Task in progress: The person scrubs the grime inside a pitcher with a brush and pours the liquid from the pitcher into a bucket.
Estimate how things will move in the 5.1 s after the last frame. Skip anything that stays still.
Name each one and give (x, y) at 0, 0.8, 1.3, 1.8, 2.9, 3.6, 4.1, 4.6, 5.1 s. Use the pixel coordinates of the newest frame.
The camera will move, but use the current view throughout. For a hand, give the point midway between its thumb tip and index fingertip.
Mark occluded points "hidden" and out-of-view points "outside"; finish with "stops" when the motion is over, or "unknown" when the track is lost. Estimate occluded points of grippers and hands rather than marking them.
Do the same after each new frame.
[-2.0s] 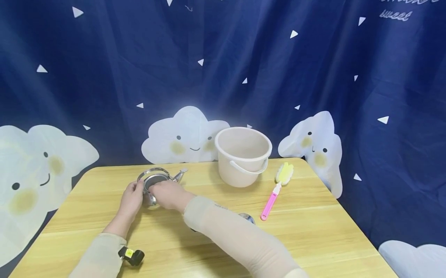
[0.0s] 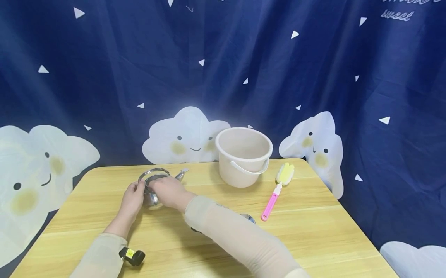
round metal tea strainer: (158, 183) (157, 181) (157, 180) (158, 180) (165, 182) (171, 184) (176, 186) (180, 190) (185, 192)
right hand: (152, 192) (151, 189) (151, 188) (152, 187) (163, 192) (167, 196) (175, 199) (179, 202) (183, 204)

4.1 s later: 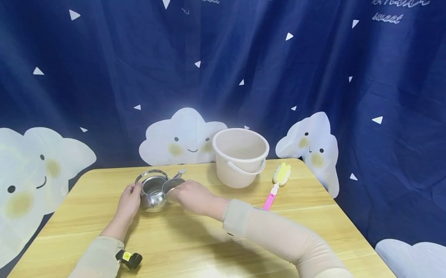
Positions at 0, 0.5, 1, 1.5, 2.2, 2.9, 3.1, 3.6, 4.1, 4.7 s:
round metal tea strainer: (173, 187) (177, 190) (182, 193) (186, 196) (191, 200) (196, 206) (198, 208) (200, 213) (201, 219) (203, 222)
right hand: (172, 200) (176, 203) (180, 205) (185, 209) (187, 212) (194, 219) (195, 220) (199, 226) (200, 233) (202, 235)

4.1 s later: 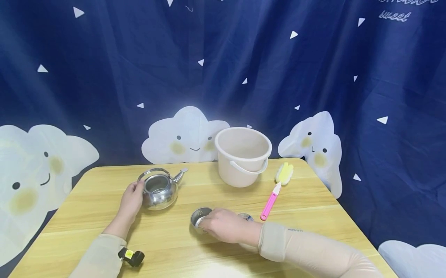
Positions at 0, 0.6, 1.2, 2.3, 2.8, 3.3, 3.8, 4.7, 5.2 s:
round metal tea strainer: (203, 218) (205, 221) (208, 224) stops
right hand: (202, 232) (204, 234) (207, 237) (209, 239) (208, 235) (212, 229) (218, 226) (231, 218) (239, 212)

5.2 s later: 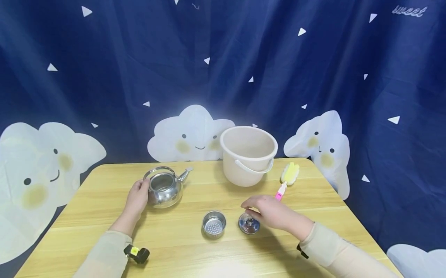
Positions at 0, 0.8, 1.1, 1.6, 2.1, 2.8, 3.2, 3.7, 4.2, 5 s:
right hand: (244, 212) (254, 204) (258, 201) (264, 198) (267, 196) (273, 194) (275, 193) stops

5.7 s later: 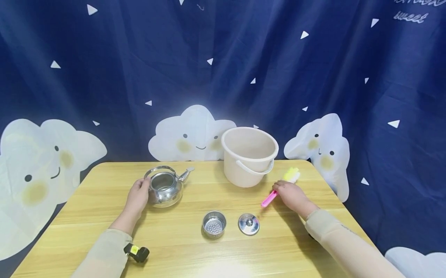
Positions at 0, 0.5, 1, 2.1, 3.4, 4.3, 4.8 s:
pink-handled yellow sponge brush: (280, 188) (280, 185) (279, 183) (275, 176) (259, 169) (245, 161) (238, 158)
right hand: (274, 192) (274, 187) (272, 185) (270, 179) (253, 172) (238, 164) (230, 159)

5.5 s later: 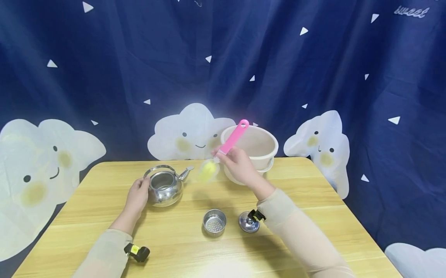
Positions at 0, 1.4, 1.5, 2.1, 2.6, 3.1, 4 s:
pink-handled yellow sponge brush: (222, 153) (191, 150) (188, 151) (178, 154) (174, 158) (171, 160) (164, 163)
right hand: (213, 153) (183, 149) (181, 150) (170, 154) (165, 159) (162, 161) (156, 166)

